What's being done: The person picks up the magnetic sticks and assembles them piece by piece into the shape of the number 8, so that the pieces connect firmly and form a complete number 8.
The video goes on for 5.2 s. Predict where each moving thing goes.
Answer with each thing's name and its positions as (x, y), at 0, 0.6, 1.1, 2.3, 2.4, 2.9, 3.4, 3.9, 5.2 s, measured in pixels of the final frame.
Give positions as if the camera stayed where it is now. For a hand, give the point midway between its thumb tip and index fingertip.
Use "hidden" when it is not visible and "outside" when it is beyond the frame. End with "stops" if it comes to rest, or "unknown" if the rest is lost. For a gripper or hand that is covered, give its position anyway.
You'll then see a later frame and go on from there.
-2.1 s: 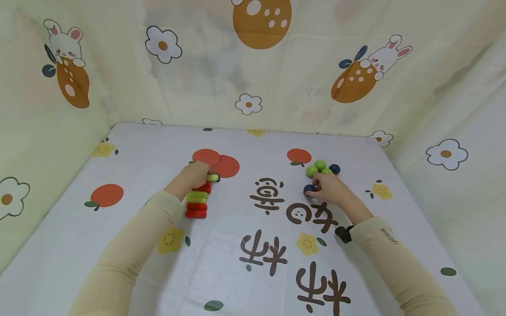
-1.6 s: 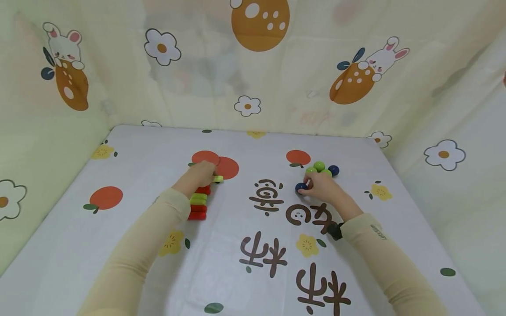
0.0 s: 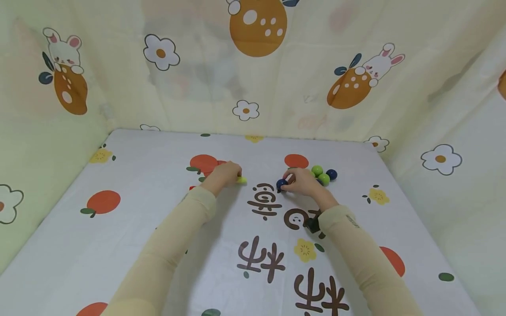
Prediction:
dark blue magnetic ball: (281, 184) (270, 182) (264, 181) (260, 179) (259, 179) (259, 180) (259, 180) (259, 180) (247, 178)
right hand: (290, 183) (280, 182) (273, 180) (268, 178) (268, 178) (268, 177) (268, 178) (267, 178) (297, 171)

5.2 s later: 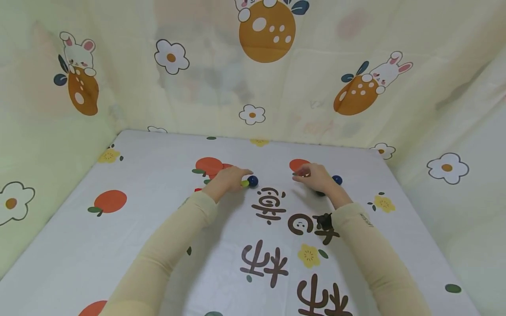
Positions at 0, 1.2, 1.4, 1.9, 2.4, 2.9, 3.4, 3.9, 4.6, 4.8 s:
lime green magnetic stick: (244, 183) (239, 193) (240, 193) (246, 194) (252, 189) (252, 186) stops
dark blue magnetic ball: (252, 181) (244, 180) stops
lime green magnetic ball: hidden (314, 181) (314, 181) (313, 181) (307, 180) (300, 180) (289, 181) (275, 181) (266, 184) (266, 184)
right hand: (302, 175) (318, 178) (319, 179) (319, 179) (312, 178) (307, 178) (297, 178) (284, 179) (275, 182) (275, 182)

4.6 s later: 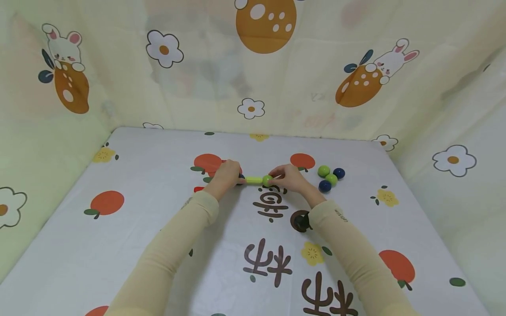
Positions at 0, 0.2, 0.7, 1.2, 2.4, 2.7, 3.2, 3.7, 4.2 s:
left hand: (250, 180) (250, 181) (250, 180) (251, 178) (238, 172) (223, 179) (220, 187) (216, 189) (215, 188)

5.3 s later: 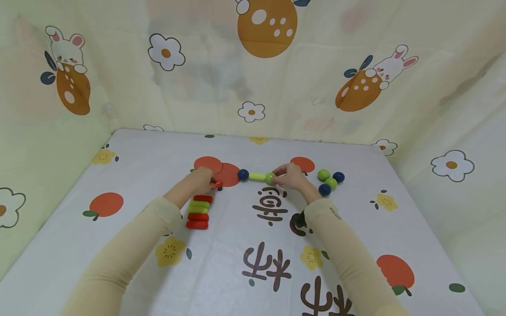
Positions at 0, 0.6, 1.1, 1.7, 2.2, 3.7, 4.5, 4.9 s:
red magnetic stick: (217, 184) (230, 187) (234, 188) (236, 188) (240, 189) stops
left hand: (226, 186) (237, 188) (244, 189) (244, 188) (247, 185) (247, 177) (254, 173) (254, 173)

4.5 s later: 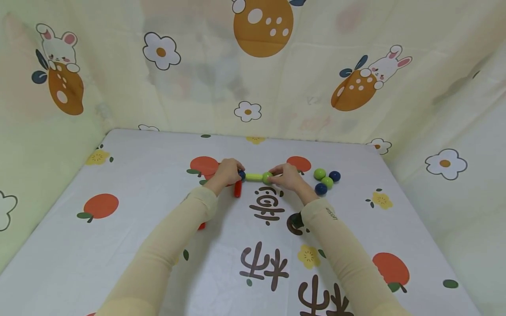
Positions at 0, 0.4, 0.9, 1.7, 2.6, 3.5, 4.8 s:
dark blue magnetic ball: (321, 189) (321, 189) (321, 189) hidden (320, 188) (318, 187) (267, 199)
right hand: (276, 175) (276, 174) (278, 174) (304, 178) (326, 184) (323, 187) (276, 196)

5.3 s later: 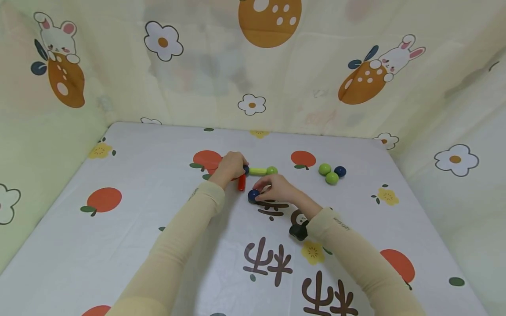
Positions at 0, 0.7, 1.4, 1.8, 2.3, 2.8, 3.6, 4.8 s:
dark blue magnetic ball: (254, 196) (241, 195) stops
right hand: (264, 193) (252, 193) (252, 192) (259, 186) (277, 173) (280, 170) stops

